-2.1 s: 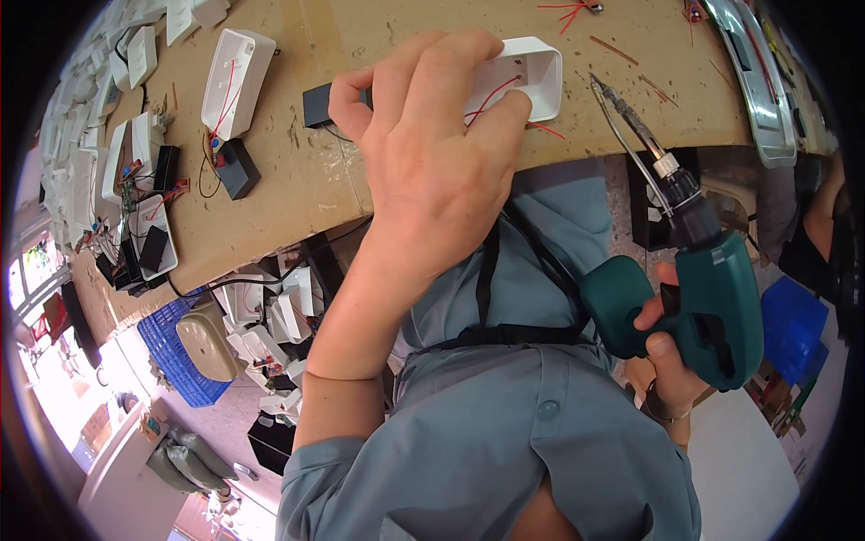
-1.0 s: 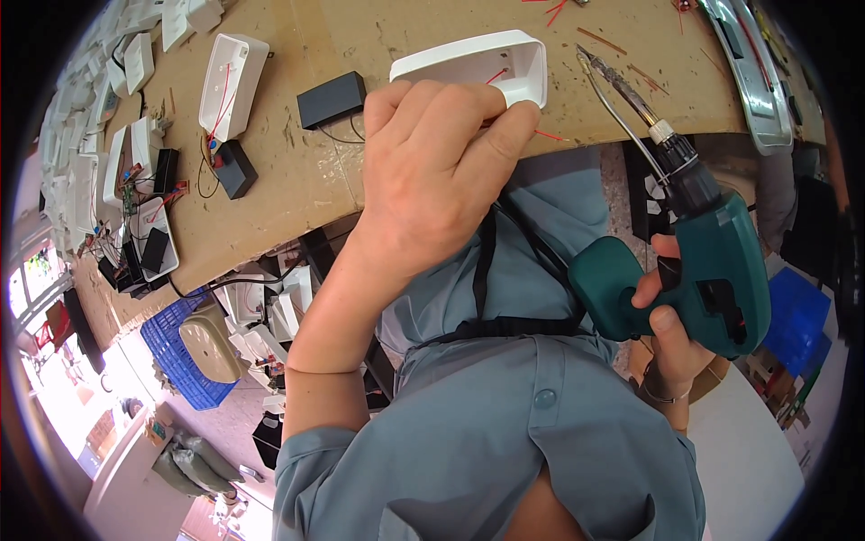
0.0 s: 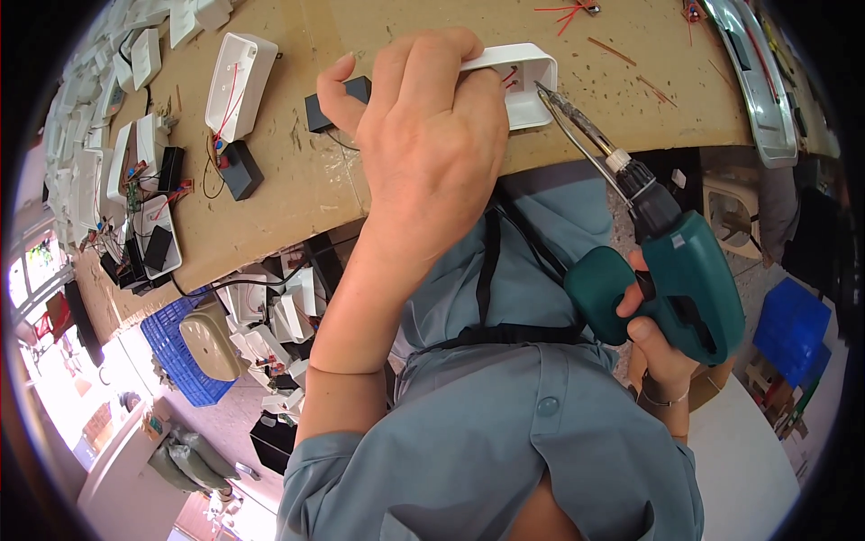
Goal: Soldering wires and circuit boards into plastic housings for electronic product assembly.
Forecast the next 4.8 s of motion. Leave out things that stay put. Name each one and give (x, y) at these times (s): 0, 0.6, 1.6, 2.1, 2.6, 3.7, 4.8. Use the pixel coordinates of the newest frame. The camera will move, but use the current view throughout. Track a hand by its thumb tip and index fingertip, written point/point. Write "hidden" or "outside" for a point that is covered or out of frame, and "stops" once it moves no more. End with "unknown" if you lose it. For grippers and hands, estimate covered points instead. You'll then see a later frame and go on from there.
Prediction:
green soldering gun: (680, 264) (676, 258) (669, 245) (666, 239) (665, 240) (665, 249) (723, 257)
white plastic housing: (503, 78) (503, 79) (504, 79) (505, 79) (506, 79) hidden (119, 135)
black battery with wired circuit board: (328, 105) (336, 102) (331, 106) (330, 107) (328, 108) hidden (297, 142)
right hand: (628, 327)/(651, 252) (624, 321)/(648, 246) (616, 308)/(636, 244) (616, 297)/(632, 252) (615, 305)/(635, 250) (608, 307)/(620, 292) (679, 300)/(707, 228)

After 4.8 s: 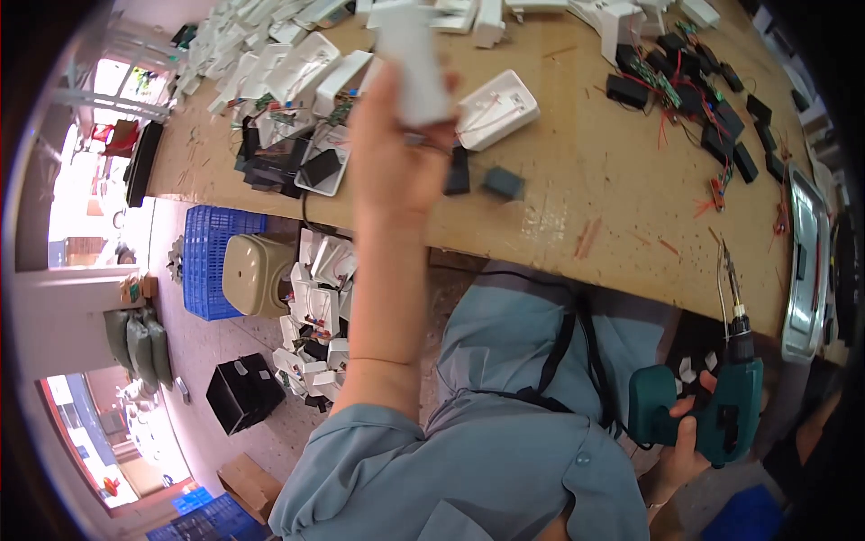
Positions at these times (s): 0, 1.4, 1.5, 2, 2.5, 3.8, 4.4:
green soldering gun: (727, 399) (740, 377) (740, 382) (745, 380) (744, 388) stops
white plastic housing: (489, 22) (482, 32) (486, 35) (638, 167) (654, 229) stops
left hand: (378, 66)/(408, 48) (468, 22)/(500, 21) (467, 25)/(505, 22) (627, 137)/(634, 120) (673, 205)/(678, 176) (562, 170)/(566, 134) (587, 159)/(608, 155)
right hand: (689, 418)/(723, 380) (706, 395)/(734, 360) (705, 396)/(734, 363) (710, 394)/(738, 363) (711, 401)/(737, 369) (716, 398)/(748, 365) (716, 403)/(745, 370)

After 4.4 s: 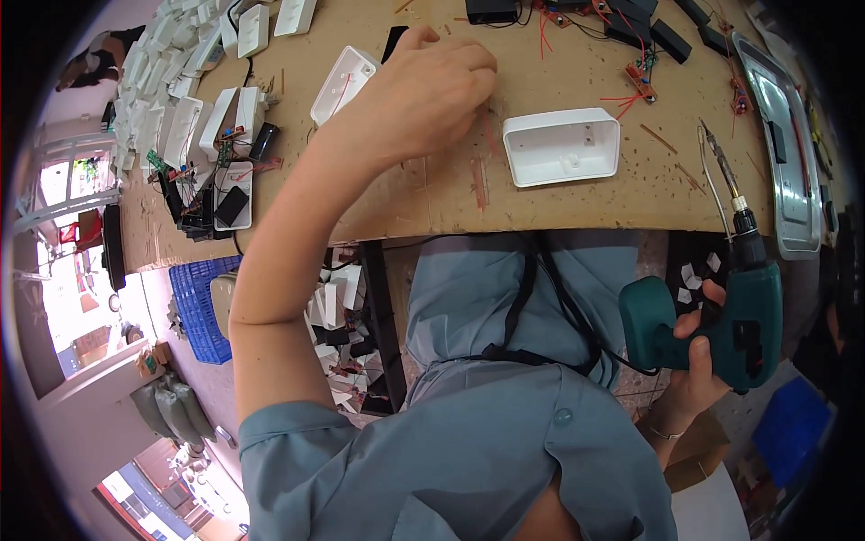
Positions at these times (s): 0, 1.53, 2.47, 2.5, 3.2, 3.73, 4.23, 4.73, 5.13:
green soldering gun: (743, 314) (670, 179) (714, 319) (713, 316) (703, 291) (704, 276) stops
white plastic housing: (561, 147) (561, 147) (578, 138) stops
black battery with wired circuit board: (396, 42) (446, 147) (441, 147) (442, 146) stops
left hand: (463, 98)/(488, 84) (558, 203)/(566, 187) (563, 149)/(562, 142) (563, 148)/(562, 141) (562, 141)/(560, 143) (561, 139)/(560, 141) (566, 139)/(564, 133) stops
right hand: (702, 334)/(736, 285) (680, 201)/(644, 142) (674, 363)/(698, 300) (669, 361)/(693, 300) (658, 336)/(687, 277) (659, 322)/(682, 272) (660, 318)/(681, 277) (664, 326)/(693, 264) (661, 324)/(685, 271)

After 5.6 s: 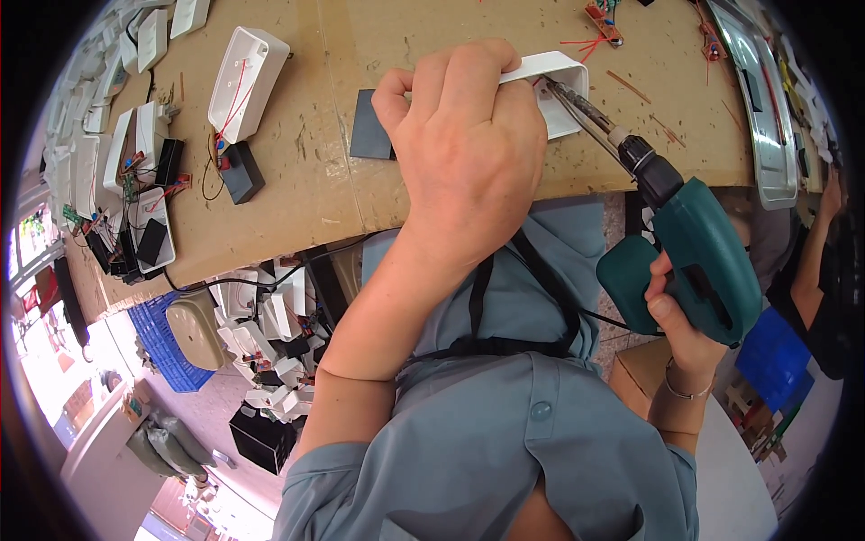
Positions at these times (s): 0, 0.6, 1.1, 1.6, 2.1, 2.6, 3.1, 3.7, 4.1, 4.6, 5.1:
green soldering gun: (696, 239) (696, 243) (696, 247) (716, 273) (728, 265) (727, 270) (728, 266) (725, 268) (727, 278) (725, 281) (685, 285)
white plastic housing: (535, 89) (536, 89) (535, 89) (532, 89) (510, 102) (510, 102) (510, 102) (510, 102) (510, 102) (510, 102) (529, 88)
left hand: (519, 98)/(517, 89) (518, 100)/(516, 93) (517, 100)/(513, 97) (514, 98)/(508, 94) (393, 228)/(405, 205) (446, 218)/(466, 207) (527, 222)/(552, 211) (541, 154)/(550, 140) (538, 150)/(543, 138) (530, 153)/(539, 144) (533, 113)/(522, 107)
right hand: (649, 300)/(672, 241) (648, 303)/(680, 228) (651, 306)/(681, 233) (673, 328)/(694, 251) (692, 321)/(708, 241) (691, 328)/(710, 247) (694, 321)/(710, 244) (689, 324)/(705, 247) (686, 333)/(704, 253) (683, 337)/(697, 256) (640, 339)/(662, 263)

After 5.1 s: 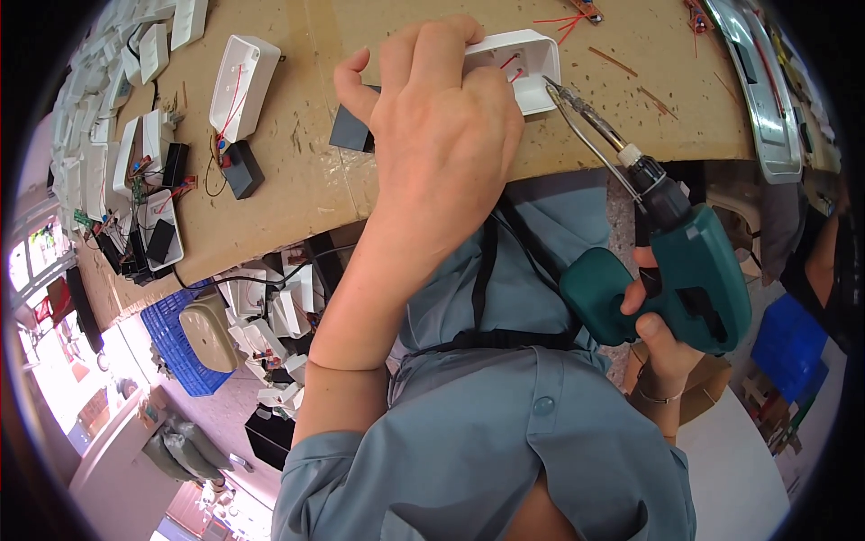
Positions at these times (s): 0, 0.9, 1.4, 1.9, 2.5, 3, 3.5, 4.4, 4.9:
green soldering gun: (688, 260) (684, 237) (676, 228) (672, 229) (671, 232) (674, 238) (669, 237) (659, 250) (705, 277)
white plastic housing: (506, 68) (510, 65) (511, 66) (512, 66) (518, 65) (523, 65) (522, 66) (521, 66) (515, 63)
right hand: (643, 317)/(663, 239) (636, 295)/(660, 223) (625, 291)/(649, 229) (618, 299)/(639, 256) (616, 303)/(649, 232) (621, 310)/(654, 233) (611, 303)/(637, 256) (603, 315)/(652, 244) (641, 338)/(686, 254)

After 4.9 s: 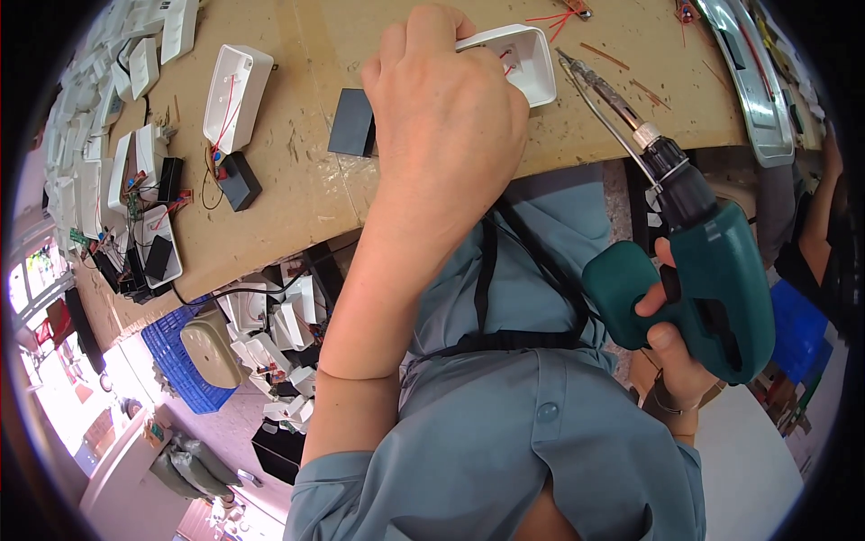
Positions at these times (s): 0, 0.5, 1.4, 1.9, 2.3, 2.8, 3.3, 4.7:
green soldering gun: (708, 264) (710, 262) (733, 234) (735, 228) (738, 217) (738, 202) (731, 197) (733, 211)
white plastic housing: (508, 62) (507, 65) (35, 256) (63, 222) stops
black battery with wired circuit board: (353, 123) (352, 126) (159, 341) hidden hidden hidden hidden hidden
white plastic housing: hidden hidden outside outside outside outside outside (494, 91)
left hand: (501, 77)/(491, 71) (509, 83)/(495, 75) (33, 284)/(32, 246) (87, 197)/(54, 210) (213, 39)/(201, 19) outside unknown
right hand: (649, 328)/(688, 242) (655, 322)/(689, 238) (698, 280)/(718, 207) (703, 271)/(719, 199) (707, 265)/(728, 186) (709, 246)/(720, 175) (705, 240)/(713, 178) (714, 249)/(725, 192)

